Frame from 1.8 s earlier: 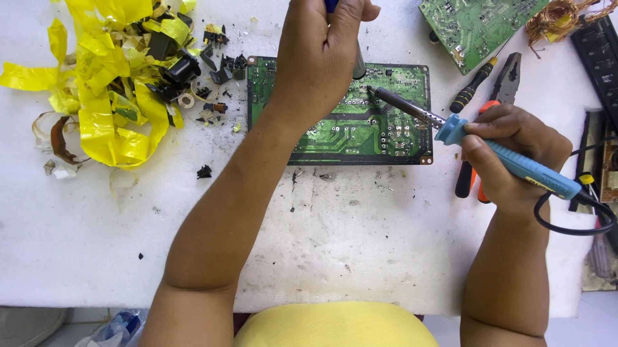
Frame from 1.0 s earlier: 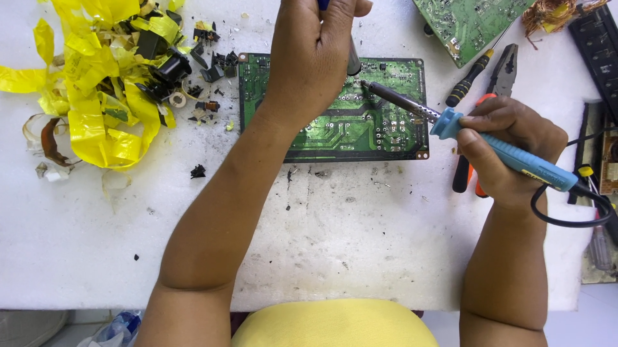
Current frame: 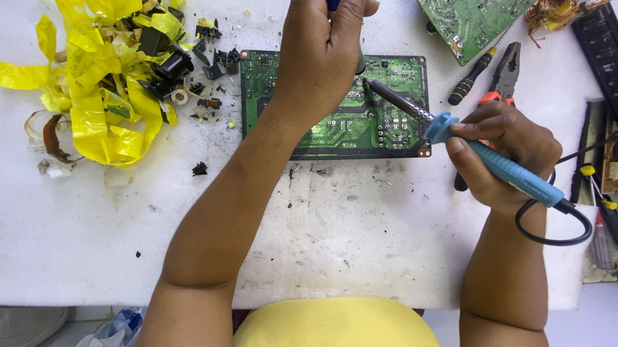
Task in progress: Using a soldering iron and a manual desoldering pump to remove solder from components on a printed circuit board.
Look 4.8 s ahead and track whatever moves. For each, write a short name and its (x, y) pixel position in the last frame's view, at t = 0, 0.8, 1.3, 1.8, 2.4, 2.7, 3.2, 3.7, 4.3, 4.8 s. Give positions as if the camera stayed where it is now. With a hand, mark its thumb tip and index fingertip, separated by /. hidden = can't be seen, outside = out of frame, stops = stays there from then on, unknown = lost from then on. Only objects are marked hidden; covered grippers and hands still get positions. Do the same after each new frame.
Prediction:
blue-handled soldering iron: (452, 133) (464, 119) (469, 115) (480, 100) (479, 100) (478, 103) (473, 111) (470, 113) (466, 115) (460, 121)
left hand: outside (361, 0)/outside outside outside outside outside outside (357, 1)/outside (360, 2)/outside (363, 1)/outside
right hand: (450, 136)/(459, 132) (465, 129)/(472, 118) (479, 115)/(481, 111) (504, 86)/(498, 99) (504, 87)/(501, 99) (500, 91)/(493, 101) (486, 101)/(485, 111) (479, 107)/(479, 105) (473, 112)/(477, 108) (466, 124)/(477, 120)

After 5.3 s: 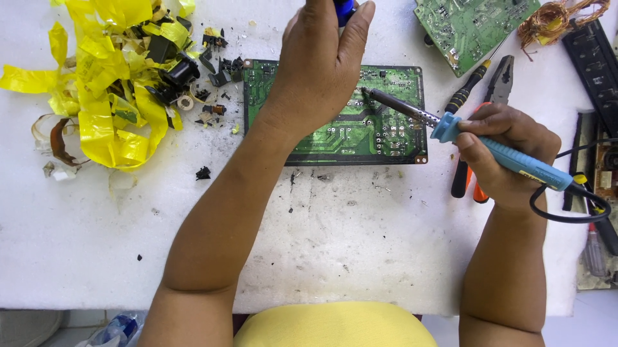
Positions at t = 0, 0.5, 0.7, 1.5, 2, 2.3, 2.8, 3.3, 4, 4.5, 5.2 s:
blue-handled soldering iron: (456, 131) (456, 131) (456, 132) (459, 130) (533, 95) (529, 97) (492, 100) (483, 101) (475, 104) (471, 110) (472, 114)
silver and blue desoldering pump: (346, 29) (345, 32) (347, 34) (349, 35) (386, 32) (348, 30) (280, 52) (286, 38) (304, 36) (308, 39) (320, 35)
left hand: (370, 15)/outside (362, 6)/outside (365, 12)/outside (371, 16)/outside (407, 43)/outside (367, 9)/outside outside/(257, 7) outside outside outside/(334, 6) outside/(351, 8)
right hand: (459, 134)/(467, 130) (458, 136)/(467, 131) (457, 136)/(465, 130) (463, 135)/(470, 126) (564, 93)/(553, 98) (559, 90)/(544, 96) (520, 89)/(503, 97) (508, 88)/(493, 97) (498, 91)/(486, 99) (487, 104)/(482, 107) (485, 110)/(484, 111)

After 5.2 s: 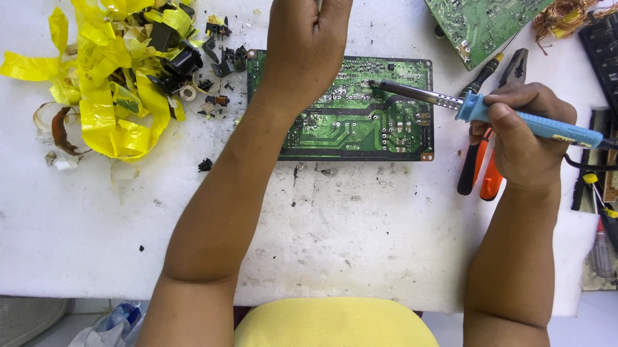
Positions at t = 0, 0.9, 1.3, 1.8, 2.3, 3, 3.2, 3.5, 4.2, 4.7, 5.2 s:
blue-handled soldering iron: (480, 109) (486, 98) (485, 99) (485, 99) (484, 100) (475, 116) (466, 126) (446, 146) (467, 124) (488, 95) (484, 97)
left hand: outside outside outside outside outside outside/(343, 21) outside/(340, 22) outside/(335, 25) outside/(343, 21) stops
right hand: (494, 105)/(493, 106) (514, 80)/(497, 95) (511, 80)/(494, 93) (513, 81)/(495, 94) (511, 81)/(494, 97) (487, 100)/(493, 122) (476, 112)/(485, 130) (452, 134)/(468, 144) (478, 113)/(487, 123) (509, 86)/(502, 90) (501, 87)/(493, 89)

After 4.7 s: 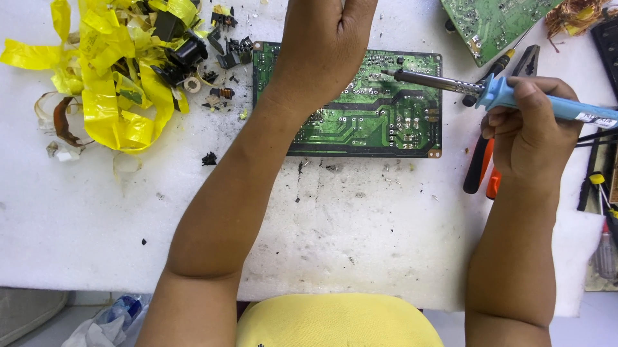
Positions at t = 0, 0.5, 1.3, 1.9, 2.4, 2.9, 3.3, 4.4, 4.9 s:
blue-handled soldering iron: (499, 93) (495, 95) (491, 105) (498, 89) stops
left hand: outside/(357, 12) outside/(357, 15) outside/(346, 23) outside/(349, 22) outside/(346, 21) outside/(345, 23) outside/(351, 20) outside/(352, 20) outside
right hand: (521, 84)/(513, 88) (513, 85)/(505, 87) (500, 111)/(497, 97) (522, 87)/(512, 80) (535, 66)/(511, 76) (533, 66)/(511, 77) (532, 70)/(511, 78) stops

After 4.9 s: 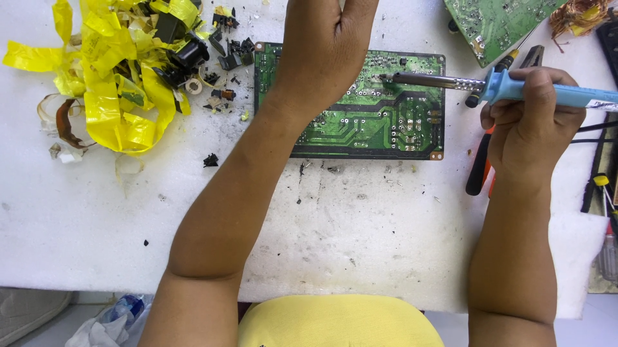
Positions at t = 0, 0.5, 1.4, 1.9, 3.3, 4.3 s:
blue-handled soldering iron: (503, 88) (497, 102) (478, 133) (474, 135) (463, 144) (509, 108)
silver and blue desoldering pump: hidden hidden (361, 20) (365, 24) (371, 24) (302, 35)
left hand: outside outside/(345, 39) outside outside (396, 5)/outside outside
right hand: (536, 72)/(515, 81) (520, 90)/(509, 98) (487, 123)/(498, 126) (484, 127)/(493, 129) (475, 136)/(489, 141) (546, 98)/(541, 114)

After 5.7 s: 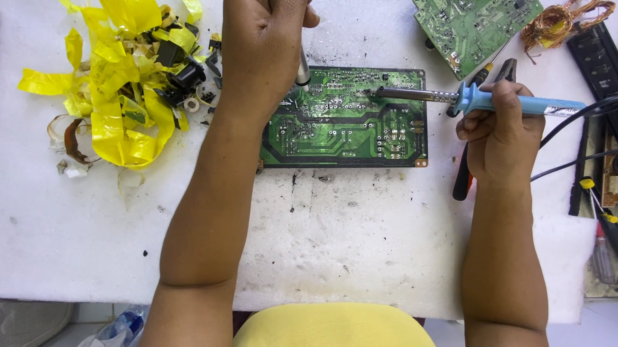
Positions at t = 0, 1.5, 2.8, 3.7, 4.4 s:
blue-handled soldering iron: (475, 99) (473, 115) (473, 108) (461, 126) (451, 134)
silver and blue desoldering pump: (293, 39) (331, 35) (337, 36) (343, 36) hidden
left hand: outside (352, 13)/outside (359, 15)/outside (359, 19)/(362, 9) (354, 20)/(354, 35)
right hand: (501, 82)/(486, 92) (485, 104)/(486, 115) (496, 89)/(484, 101) (475, 113)/(482, 127) (458, 127)/(467, 131)

